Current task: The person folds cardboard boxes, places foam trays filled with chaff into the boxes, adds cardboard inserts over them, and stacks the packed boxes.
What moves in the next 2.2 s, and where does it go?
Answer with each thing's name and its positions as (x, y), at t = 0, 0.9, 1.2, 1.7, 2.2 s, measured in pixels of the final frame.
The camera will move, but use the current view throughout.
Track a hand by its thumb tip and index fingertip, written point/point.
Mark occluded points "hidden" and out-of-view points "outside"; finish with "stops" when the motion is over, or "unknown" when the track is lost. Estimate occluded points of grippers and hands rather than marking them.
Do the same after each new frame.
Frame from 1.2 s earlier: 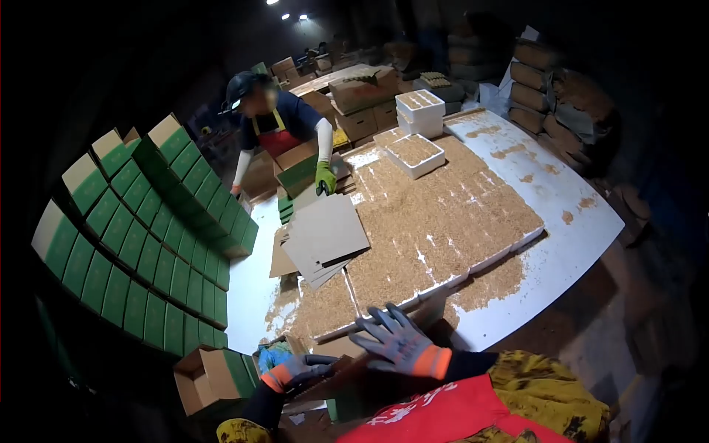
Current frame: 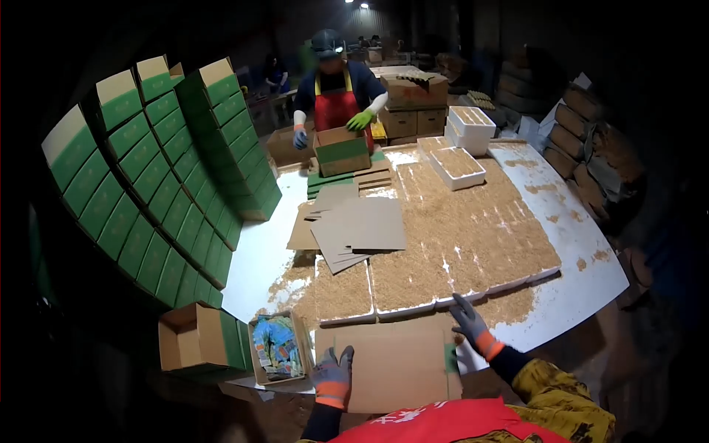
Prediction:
brown and green cardboard box: (388, 365) (378, 363) (373, 366) (380, 357) (375, 354)
white foam tray filled with chaff: (523, 250) (533, 256) (542, 264) (558, 310) (462, 330)
left hand: (351, 353)/(333, 351) (330, 352)/(316, 343) (320, 355)/(311, 348) (331, 344)/(320, 337) (338, 350)/(334, 337)
right hand: (452, 312)/(453, 301) (544, 263)/(554, 273) (556, 281)/(566, 284) (568, 330)/(569, 326) (516, 326)/(511, 304)

